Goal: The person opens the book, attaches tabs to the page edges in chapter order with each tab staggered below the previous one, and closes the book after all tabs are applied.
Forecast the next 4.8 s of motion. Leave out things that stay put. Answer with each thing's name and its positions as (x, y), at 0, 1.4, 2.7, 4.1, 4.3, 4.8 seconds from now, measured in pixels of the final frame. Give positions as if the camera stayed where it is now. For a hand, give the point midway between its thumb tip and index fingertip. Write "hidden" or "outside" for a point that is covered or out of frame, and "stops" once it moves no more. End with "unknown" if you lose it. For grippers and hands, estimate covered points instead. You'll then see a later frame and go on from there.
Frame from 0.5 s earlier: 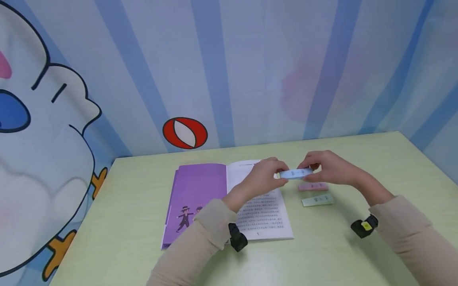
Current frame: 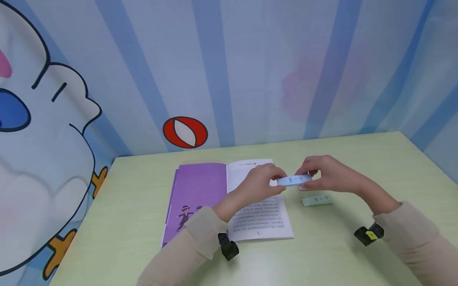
blue sticky tab pad: (293, 180) (285, 198) (281, 199) stops
left hand: (281, 181) (273, 198) (271, 198) stops
right hand: (292, 182) (285, 197) stops

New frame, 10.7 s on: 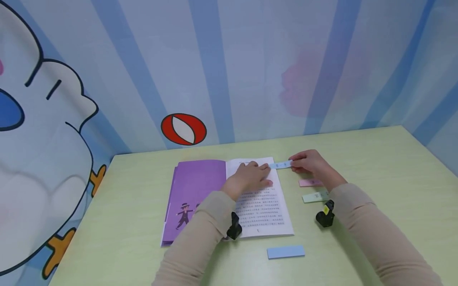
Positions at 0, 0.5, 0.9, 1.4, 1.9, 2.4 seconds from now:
left hand: (268, 171) (268, 173) (272, 172) (268, 174) (261, 172) (254, 169)

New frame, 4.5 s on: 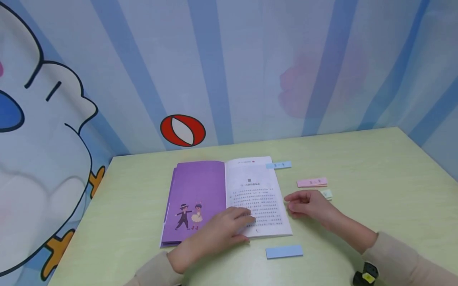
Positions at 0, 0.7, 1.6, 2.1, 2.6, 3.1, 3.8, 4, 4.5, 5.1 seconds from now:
single blue labeled tab: (279, 165) (279, 165) (280, 160) (278, 154) (276, 149) (271, 146) (254, 143) (250, 150) (235, 146) (218, 142)
left hand: (252, 223) (249, 222) (248, 220) (251, 217) (254, 210) (259, 199) (258, 184) (255, 183) (249, 185) (235, 189)
right hand: (281, 198) (280, 201) (276, 190) (275, 187) (272, 184) (268, 181) (253, 177) (249, 177) (244, 179) (237, 185)

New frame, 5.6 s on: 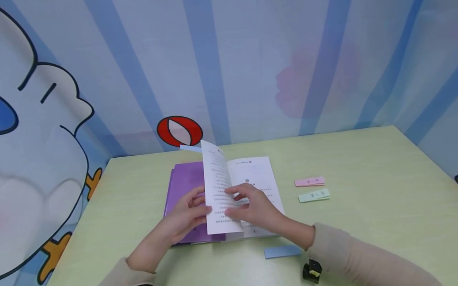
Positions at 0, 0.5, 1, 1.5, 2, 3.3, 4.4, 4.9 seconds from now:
single blue labeled tab: (192, 149) (176, 157) (171, 161) (170, 170) (170, 176) stops
left hand: (214, 193) (194, 197) (180, 199) (178, 205) (178, 203) (225, 194) (225, 176) (225, 175)
right hand: (225, 197) (217, 208) (217, 225) (220, 236) unknown

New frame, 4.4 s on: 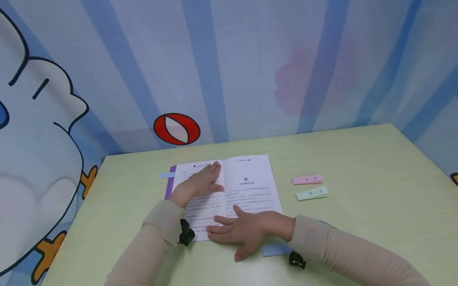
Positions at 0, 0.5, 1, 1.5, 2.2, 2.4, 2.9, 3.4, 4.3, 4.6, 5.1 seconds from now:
left hand: (223, 174) (223, 173) (223, 175) (222, 174) (238, 174) (243, 174) (263, 176) (281, 175) (289, 176) stops

